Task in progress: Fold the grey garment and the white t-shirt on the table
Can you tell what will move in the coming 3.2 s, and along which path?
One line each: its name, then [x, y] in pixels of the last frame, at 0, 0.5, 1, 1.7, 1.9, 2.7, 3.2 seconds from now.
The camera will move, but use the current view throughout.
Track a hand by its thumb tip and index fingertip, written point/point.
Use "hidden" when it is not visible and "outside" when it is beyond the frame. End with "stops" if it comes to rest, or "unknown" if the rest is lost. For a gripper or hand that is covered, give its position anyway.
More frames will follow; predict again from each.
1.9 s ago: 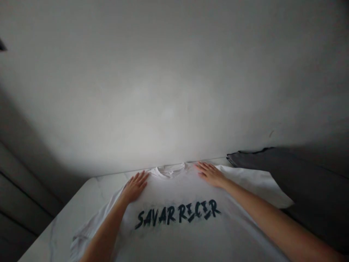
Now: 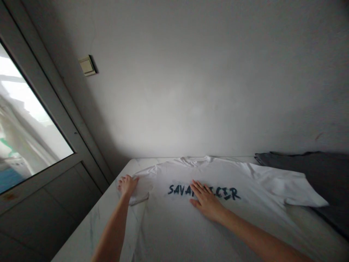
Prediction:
white t-shirt with teal lettering: [204, 222] [204, 224] [206, 233] [217, 257] [220, 257] [218, 247] [232, 232]
left hand: [137, 177]/[130, 179] [137, 171]/[137, 170] [175, 200]/[178, 187] outside/[157, 247] outside/[195, 255] [208, 260]/[216, 249] [294, 198]/[287, 187]
right hand: [190, 199]/[189, 186] [190, 199]/[189, 185] [231, 197]/[229, 184] outside/[300, 245] outside/[234, 252] outside outside

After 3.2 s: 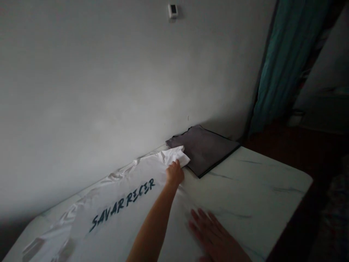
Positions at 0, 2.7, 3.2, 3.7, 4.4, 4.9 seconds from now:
white t-shirt with teal lettering: [142, 229] [128, 241] [129, 234] [126, 235] [142, 224] [144, 212]
right hand: [199, 246]/[189, 224] outside outside/[30, 255] unknown

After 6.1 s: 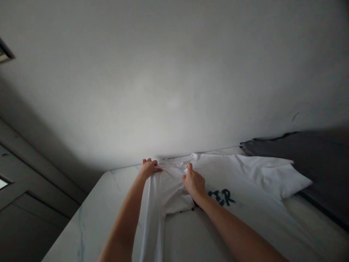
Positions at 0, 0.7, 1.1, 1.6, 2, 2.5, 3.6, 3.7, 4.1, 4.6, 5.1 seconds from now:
white t-shirt with teal lettering: [208, 226] [209, 225] [208, 227] [208, 229] [208, 224] [209, 221] [208, 227] [209, 232] [214, 243] stops
left hand: [162, 169]/[157, 168] [158, 167]/[157, 165] [159, 180]/[158, 171] [153, 179]/[154, 168] [154, 179]/[146, 169] [155, 179]/[145, 172] [156, 180]/[157, 170] [156, 181]/[157, 173] [170, 191]/[176, 182] [170, 188]/[178, 178] [170, 188]/[178, 178]
right hand: [188, 175]/[188, 167] [190, 174]/[187, 165] [189, 175]/[187, 169] [170, 176]/[168, 171] [151, 169]/[155, 166] [150, 167]/[152, 168] [190, 181]/[192, 170] [195, 184]/[195, 178] [188, 200]/[192, 200] [190, 204]/[191, 205] [189, 205]/[192, 205]

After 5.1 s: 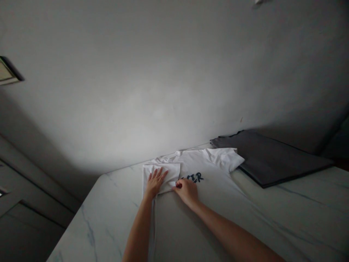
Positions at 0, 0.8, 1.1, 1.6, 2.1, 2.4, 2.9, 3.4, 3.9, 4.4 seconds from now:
white t-shirt with teal lettering: [192, 208] [191, 207] [189, 205] [189, 203] [188, 199] [187, 197] [191, 206] [191, 213] [197, 224] [202, 225]
left hand: [160, 179]/[166, 171] [164, 180]/[166, 170] [162, 182]/[163, 171] [166, 181]/[161, 170] [164, 182]/[161, 170] [165, 181]/[161, 169] [163, 179]/[160, 170] [161, 200]/[164, 189] [158, 245]/[157, 225] outside
right hand: [174, 186]/[176, 186] [170, 176]/[170, 173] [150, 174]/[152, 168] [166, 173]/[166, 165] [153, 170]/[151, 169] [154, 168]/[154, 163] [170, 186]/[173, 173] [169, 206]/[167, 190] [163, 226]/[154, 216] outside

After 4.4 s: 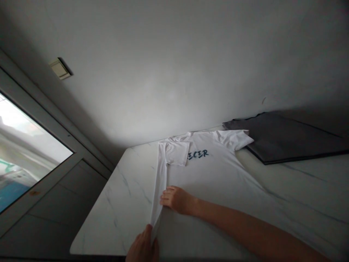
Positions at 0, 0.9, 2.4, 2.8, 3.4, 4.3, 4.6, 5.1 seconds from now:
white t-shirt with teal lettering: [201, 183] [198, 188] [195, 180] [193, 177] [192, 172] [192, 171] stops
left hand: [152, 239]/[154, 229] [171, 254]/[172, 253] [164, 161]/[166, 155] [164, 161]/[165, 154] [160, 143]/[163, 141] [164, 144]/[166, 143] [171, 151]/[171, 145] [167, 147]/[166, 142]
right hand: [164, 204]/[161, 206] [178, 224]/[170, 223] [161, 190]/[162, 175] [166, 209]/[163, 211] [183, 144]/[184, 143] [181, 149]/[186, 140] [184, 159]/[182, 151] [164, 153]/[169, 144]

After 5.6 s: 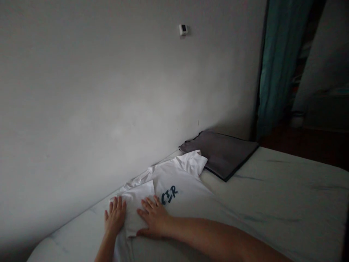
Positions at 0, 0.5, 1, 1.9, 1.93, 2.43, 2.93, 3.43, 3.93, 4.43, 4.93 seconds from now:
white t-shirt with teal lettering: [172, 222] [179, 248] [186, 255] [176, 226] [176, 228] [169, 242] [161, 224] [159, 224] [161, 229] [164, 230] [164, 232]
left hand: [121, 210]/[123, 200] outside outside [184, 157]/[182, 154] [181, 158]/[178, 156] unknown
right hand: [135, 236]/[137, 211] [178, 248]/[171, 219] outside/[214, 235] [240, 233]/[224, 214] [239, 234]/[223, 215] outside [168, 165]/[165, 166] [158, 166]/[160, 166] [160, 168]/[158, 167] [159, 183]/[158, 175] [159, 182]/[158, 174]

